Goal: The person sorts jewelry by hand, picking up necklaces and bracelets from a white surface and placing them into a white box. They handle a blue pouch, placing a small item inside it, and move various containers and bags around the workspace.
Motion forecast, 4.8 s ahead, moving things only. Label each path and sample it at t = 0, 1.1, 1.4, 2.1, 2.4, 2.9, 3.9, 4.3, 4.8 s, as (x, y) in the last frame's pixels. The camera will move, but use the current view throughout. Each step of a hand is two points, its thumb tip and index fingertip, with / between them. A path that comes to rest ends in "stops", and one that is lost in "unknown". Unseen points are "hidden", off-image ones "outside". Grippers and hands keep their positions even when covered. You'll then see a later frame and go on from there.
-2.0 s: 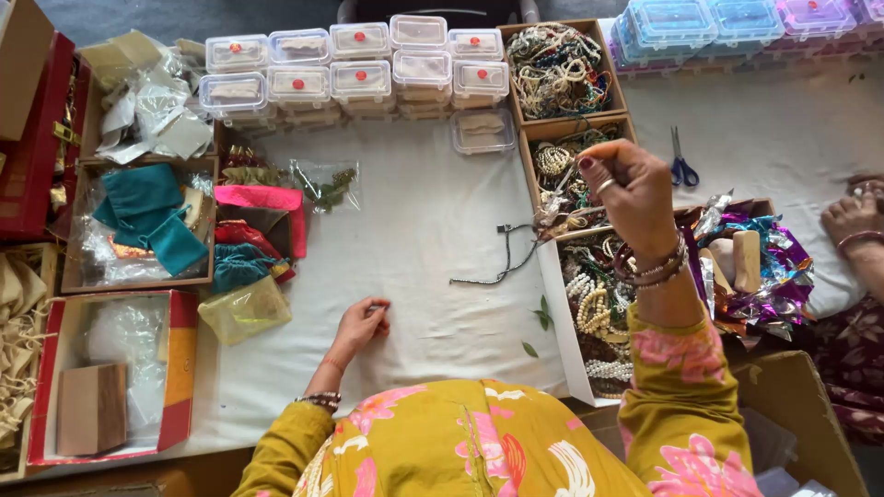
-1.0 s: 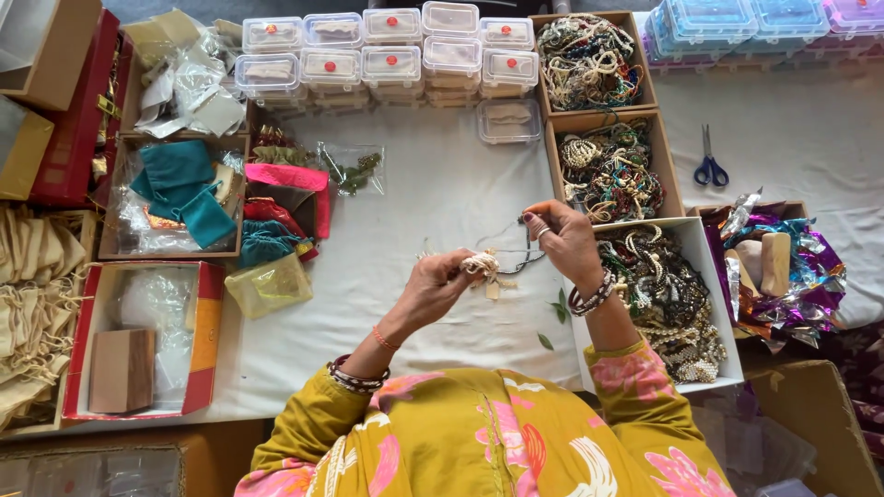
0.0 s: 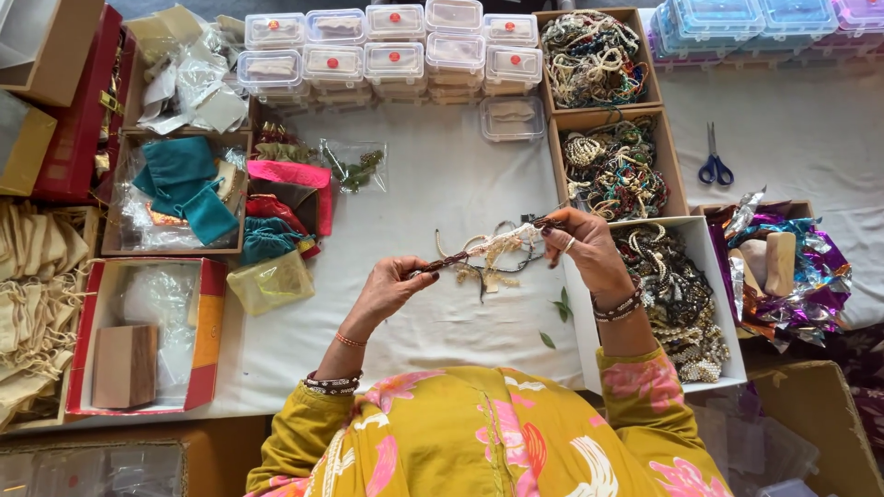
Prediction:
brown and white bead bundle: (495, 244) (502, 169) stops
black cord necklace: (439, 264) (453, 283) (462, 272) (502, 303) stops
left hand: (433, 276)/(435, 276) (465, 293)/(472, 286) (428, 265)/(436, 254) (427, 313)/(420, 302) (407, 294)/(414, 297) stops
right hand: (550, 231)/(544, 226) (453, 314)/(438, 289) (484, 283)/(478, 281) (571, 229)/(566, 227) (600, 171)/(592, 161) (613, 130)/(610, 120) (672, 179)/(677, 178) (627, 183)/(625, 183) (623, 198)/(634, 193)

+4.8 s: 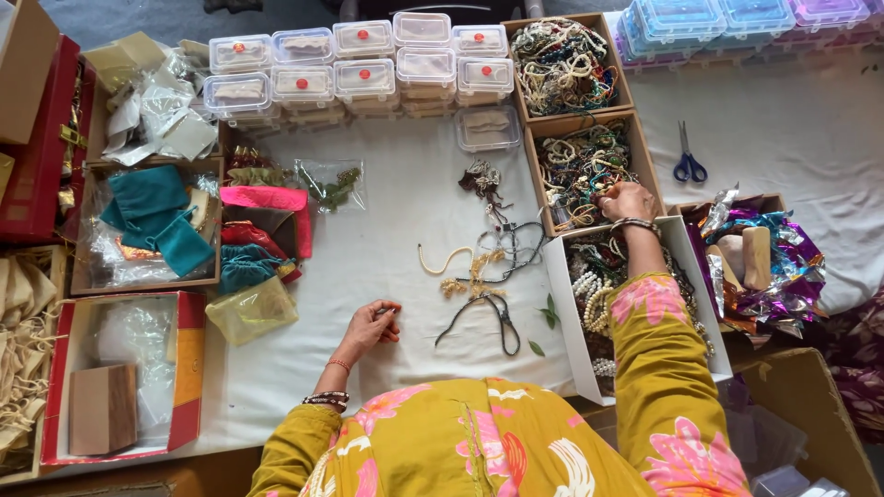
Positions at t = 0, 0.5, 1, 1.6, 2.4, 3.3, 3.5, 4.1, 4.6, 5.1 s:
cream necklace with large pendant: (608, 197) (654, 151) (656, 154) (663, 160) (511, 250) (490, 283) (461, 304) (456, 309) (451, 308) (450, 307)
teal bead strand: hidden hidden hidden hidden hidden (423, 282) (435, 303) (433, 284) stops
left hand: (392, 309)/(399, 309) (392, 309)/(399, 308) (390, 308)/(398, 308) (390, 307)/(398, 307) (466, 300)/(476, 291) (409, 286)/(417, 271) (428, 294)/(437, 280) (433, 295)/(439, 290) (423, 286)/(428, 273) (422, 284)/(428, 281)
right hand: (597, 202)/(608, 197) (685, 142)/(675, 133) (683, 139)/(675, 131) (680, 161)/(677, 134) (541, 245)/(527, 223) (523, 270)/(508, 259) (472, 286)/(462, 266) (445, 287)/(438, 290) (436, 297)/(436, 285) (450, 288)/(444, 269)

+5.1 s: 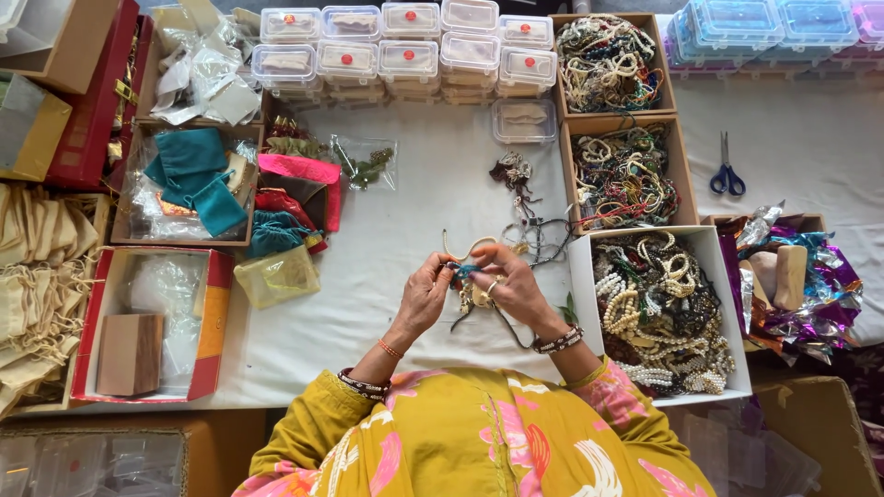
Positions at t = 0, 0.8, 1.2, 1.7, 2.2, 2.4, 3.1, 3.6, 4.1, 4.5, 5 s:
cream necklace with large pendant: (477, 291) (478, 289) (480, 291) (482, 292) (467, 286) (458, 290) (578, 286) (681, 262) (649, 260) stops
teal bead strand: (464, 269) (475, 269) (467, 268) (504, 239) (451, 274) (421, 288) (323, 237) (422, 262) (417, 266) stops
thin red bead strand: hidden hidden hidden hidden hidden hidden hidden hidden (615, 216) (614, 211) (658, 173)
left hand: (451, 266)/(456, 264) (451, 270)/(455, 269) (438, 259)/(447, 262) (452, 280)/(461, 283) (439, 267)/(452, 271) (424, 260)/(433, 262) (345, 236)/(355, 234) (408, 255)/(416, 258) (391, 268)/(393, 269) stops
right hand: (480, 272)/(475, 253) (488, 280)/(483, 250) (491, 275)/(483, 273) (508, 268)/(493, 264) (472, 274)/(449, 288) (470, 299)/(462, 309) (613, 243)/(597, 253) (776, 238)/(756, 239) (684, 242)/(688, 242) (637, 189)/(638, 190) (687, 143)/(692, 141)

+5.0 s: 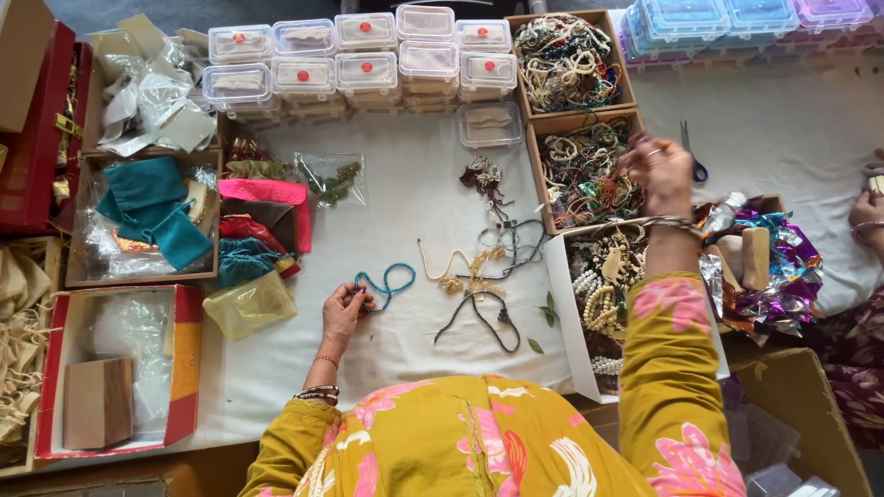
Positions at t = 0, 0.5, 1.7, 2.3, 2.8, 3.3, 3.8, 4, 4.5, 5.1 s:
thin red bead strand: (616, 173) (724, 184) hidden hidden hidden hidden hidden hidden hidden hidden
multicolored tangled necklace bunch: hidden hidden (616, 175) (630, 176) (642, 173) (646, 170) (709, 169) (789, 170) (727, 158) (678, 143)
right hand: (641, 142)/(646, 139) (787, 167)/(786, 166) (619, 175)/(617, 162) (634, 172)/(639, 165) (663, 162)/(663, 156) (665, 162)/(661, 151) (748, 159)/(759, 146) (849, 164)/(869, 148) (777, 153)/(787, 143) (691, 136)/(706, 125)

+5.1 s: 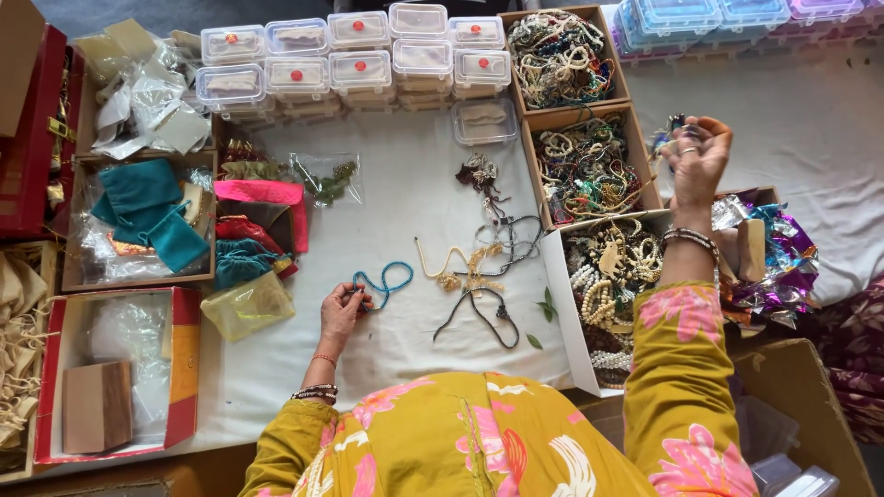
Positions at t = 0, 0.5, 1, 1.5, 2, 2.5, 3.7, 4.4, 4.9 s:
light green bead strand: hidden (584, 188) (589, 163) (561, 205) (481, 292) (475, 271) (456, 289) (461, 294) (451, 287)
green string with white pendant: hidden hidden (612, 156) (566, 201) (478, 287) (467, 253) (441, 284) (433, 295) (435, 284)
left hand: (360, 289)/(363, 288) (359, 290)/(362, 288) (359, 290)/(362, 288) (396, 274)/(386, 261) (464, 308)/(457, 310) (403, 276)/(438, 257) (440, 284)/(447, 279) (449, 296)/(456, 284) (438, 286)/(445, 289)
right hand: (685, 130)/(701, 119) (578, 198)/(591, 190) (635, 153)/(633, 147) (590, 199)/(578, 194) (505, 279)/(502, 276) (526, 267)/(522, 265) (475, 282)/(468, 271) (484, 269)/(479, 272) (464, 277)/(458, 270)

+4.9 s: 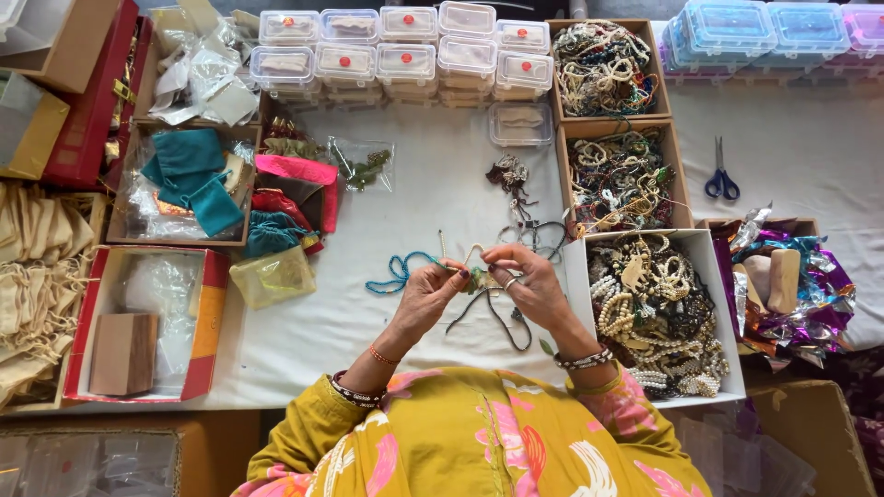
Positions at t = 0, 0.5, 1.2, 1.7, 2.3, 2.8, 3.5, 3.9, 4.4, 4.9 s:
light green bead strand: (478, 277) (444, 273) (412, 301) (430, 291) (555, 312) (437, 247) (436, 197) (427, 204) stops
green string with white pendant: (461, 273) (442, 273) (435, 298) (403, 281) (348, 245) (402, 266) (424, 297) (414, 270) (427, 306) (435, 320)
left hand: (464, 276)/(471, 280) (450, 284)/(456, 278) (432, 297)/(438, 293) (384, 250)/(385, 249) (356, 225)/(357, 226) (407, 250)/(409, 249) (428, 293)/(428, 294) (416, 273)/(419, 274) (402, 278)/(406, 268) (417, 311)/(425, 290)
right hand: (491, 269)/(486, 262) (462, 281)/(461, 270) (445, 308)/(447, 297) (509, 277)/(513, 271) (594, 267)/(602, 263) (506, 243)/(510, 234) (473, 181)/(477, 171) (420, 249)/(417, 261) (426, 306)/(430, 280) outside/(46, 448)

